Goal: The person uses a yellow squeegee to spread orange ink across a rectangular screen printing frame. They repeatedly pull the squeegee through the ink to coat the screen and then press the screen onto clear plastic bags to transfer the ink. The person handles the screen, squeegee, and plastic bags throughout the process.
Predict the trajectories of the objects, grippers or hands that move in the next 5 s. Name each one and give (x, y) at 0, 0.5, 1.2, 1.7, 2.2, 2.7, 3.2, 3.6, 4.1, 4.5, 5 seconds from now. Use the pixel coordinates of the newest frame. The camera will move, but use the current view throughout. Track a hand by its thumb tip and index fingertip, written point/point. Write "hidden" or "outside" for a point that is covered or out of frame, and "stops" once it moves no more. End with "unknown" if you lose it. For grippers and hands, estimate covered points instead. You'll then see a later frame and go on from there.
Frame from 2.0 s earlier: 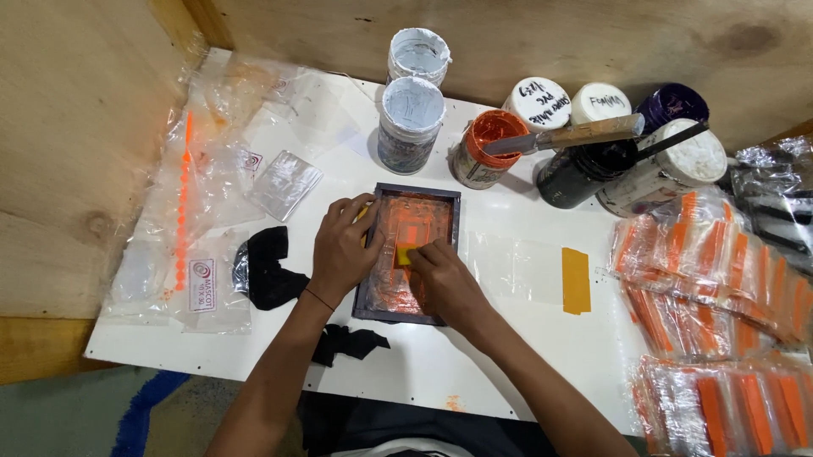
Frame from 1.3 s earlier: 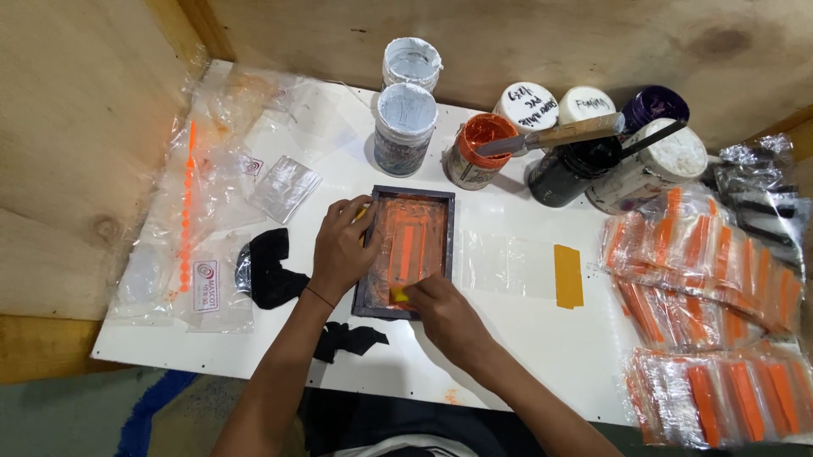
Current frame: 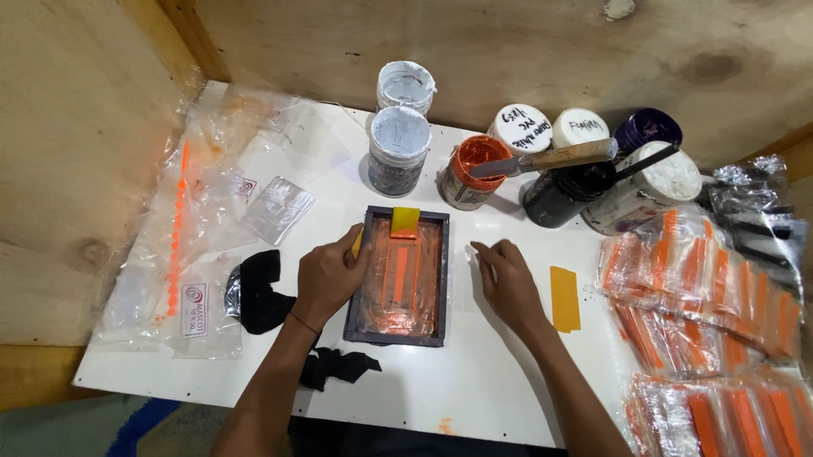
rectangular screen printing frame: (399, 275) (400, 275) (400, 274) (400, 273) (400, 274) (401, 275) (403, 274) (413, 277) (457, 270) (470, 266) (447, 275)
left hand: (367, 249)/(356, 228) (372, 253)/(357, 233) (364, 252)/(358, 231) (365, 251)/(358, 230) (363, 252)/(357, 231) (364, 250)/(359, 229) (366, 250)/(360, 228) (375, 255)/(368, 229) (375, 247)/(376, 238) (381, 264)/(381, 251) (382, 265)/(381, 252)
right hand: (480, 260)/(471, 246) (465, 274)/(462, 252) (456, 280)/(457, 258) (457, 280)/(456, 258) (457, 279)/(457, 258) (457, 279)/(457, 257) (460, 279)/(459, 255) (458, 276)/(468, 242) (498, 269)/(502, 247) (511, 267)/(516, 246) (487, 273)/(494, 253)

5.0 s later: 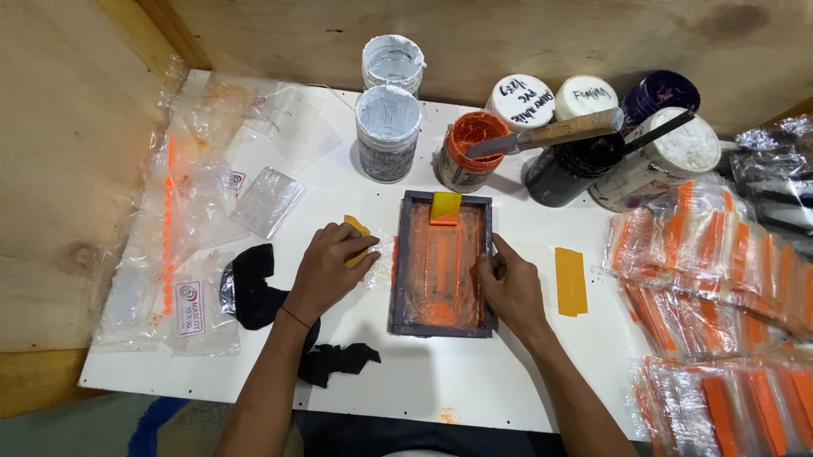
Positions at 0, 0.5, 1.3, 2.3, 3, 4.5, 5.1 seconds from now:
yellow squeegee: (446, 208) (446, 208) (446, 208) (441, 216) (438, 241) (442, 314) (443, 227)
left hand: (376, 255)/(375, 241) (376, 255)/(375, 241) (376, 254)/(375, 240) (377, 253)/(377, 242) (430, 298)/(427, 293) (446, 340)/(450, 333) (441, 337)/(447, 337)
right hand: (486, 259)/(494, 238) (482, 260)/(494, 238) (482, 259)/(492, 239) (448, 213)/(448, 192) (450, 240)/(441, 234) (453, 324)/(438, 312) (453, 236)/(440, 213)

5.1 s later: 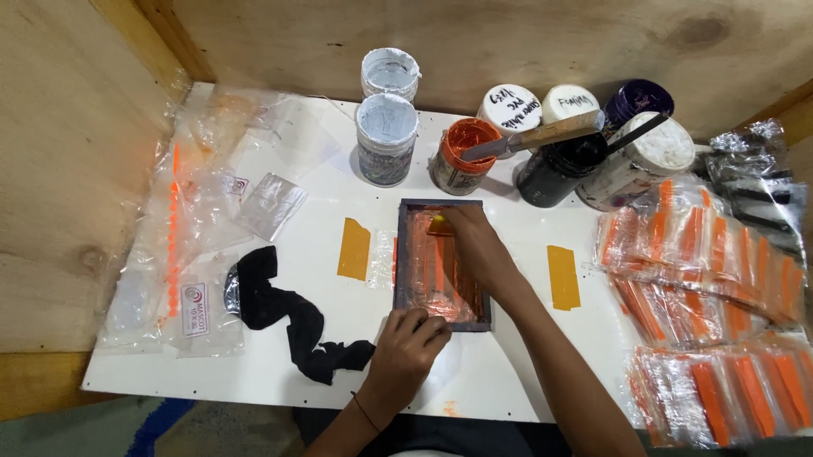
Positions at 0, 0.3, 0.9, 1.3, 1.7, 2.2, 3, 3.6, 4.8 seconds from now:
rectangular screen printing frame: (442, 264) (442, 264) (440, 265) (443, 261) (443, 261) (442, 260) (441, 261) (502, 266) (488, 267)
left hand: (439, 330)/(446, 330) (436, 330)/(445, 328) (381, 246)/(386, 235) stops
right hand: (449, 235)/(436, 213) (456, 215)/(457, 192) (474, 240)/(482, 219) (476, 239)/(483, 218) (475, 241)/(483, 219) (476, 240)/(482, 218) (475, 240)/(481, 219) (534, 248)/(539, 224) (524, 244)/(529, 224)

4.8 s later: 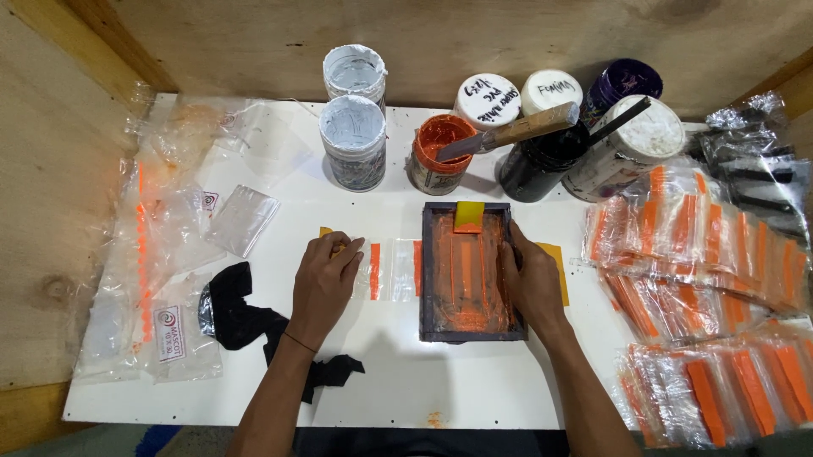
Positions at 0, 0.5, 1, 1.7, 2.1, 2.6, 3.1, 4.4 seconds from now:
yellow squeegee: (469, 217) (469, 217) (469, 217) (469, 217) (469, 222) (469, 236) (468, 247) (468, 310)
left hand: (357, 253)/(360, 241) (360, 253)/(360, 241) (361, 254)/(360, 242) (361, 254)/(360, 242) (370, 261)/(375, 252) (466, 349)/(471, 343) stops
right hand: (505, 246)/(510, 223) (501, 248)/(508, 224) (501, 248)/(510, 225) (492, 225)/(495, 198) (476, 223)/(473, 208) (475, 242)/(459, 234) (476, 257)/(464, 241) (483, 323)/(467, 302)

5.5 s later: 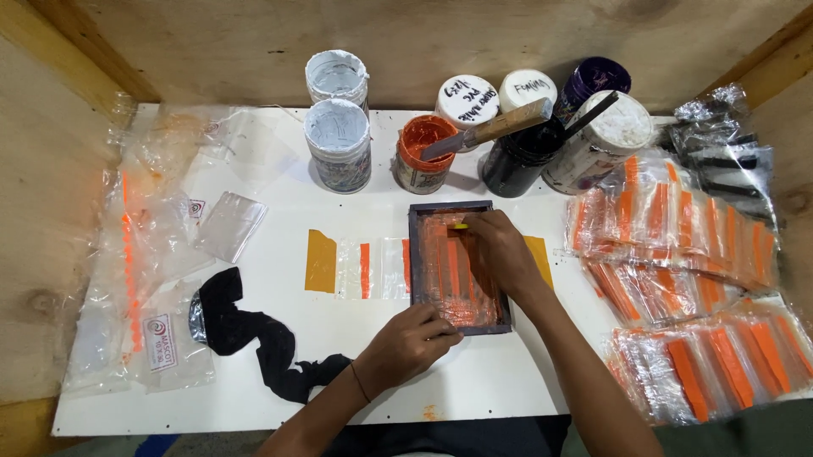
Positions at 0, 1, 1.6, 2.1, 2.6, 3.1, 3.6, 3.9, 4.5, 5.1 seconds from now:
yellow squeegee: (459, 228) (465, 301) (446, 253) (439, 229) (438, 261) (443, 294) (455, 308) (456, 250) (449, 234) (450, 277)
right hand: (472, 237)/(463, 219) (485, 317)/(472, 299) (464, 258)/(453, 248) (457, 238)/(436, 224) (453, 279)/(445, 256) (452, 316)/(448, 289) (485, 316)/(463, 299) (468, 262)/(461, 245) (458, 239)/(449, 228) (461, 295)/(456, 272)

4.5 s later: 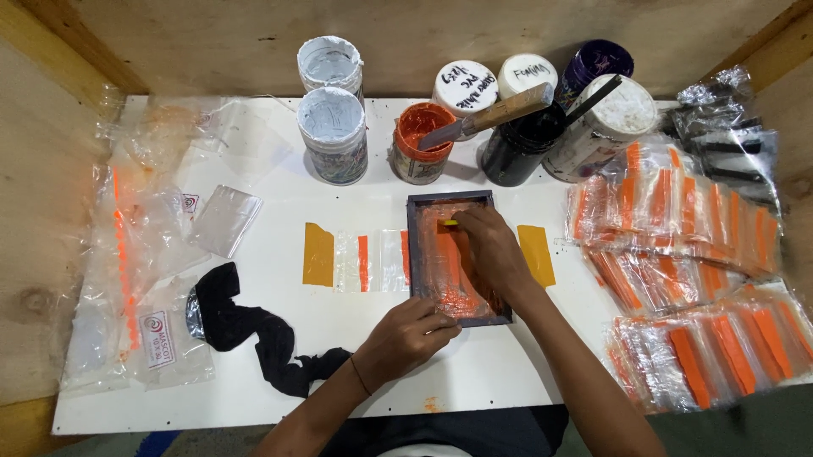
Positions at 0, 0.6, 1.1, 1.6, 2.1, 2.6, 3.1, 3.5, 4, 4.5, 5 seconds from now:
yellow squeegee: (448, 225) (450, 268) (453, 295) (460, 245) (449, 208) (454, 201) stops
left hand: (451, 324)/(454, 329) (455, 329)/(456, 327) (454, 330)/(457, 327) (455, 325)/(454, 330) (453, 324)/(455, 329) (452, 320)/(453, 330) (352, 239)/(355, 233) stops
right hand: (458, 230)/(448, 218) (462, 286)/(456, 263) (476, 314)/(460, 290) (472, 260)/(467, 236) (458, 215)/(452, 193) (487, 223)/(491, 198) (485, 227)/(493, 204) (489, 227)/(495, 204) stops

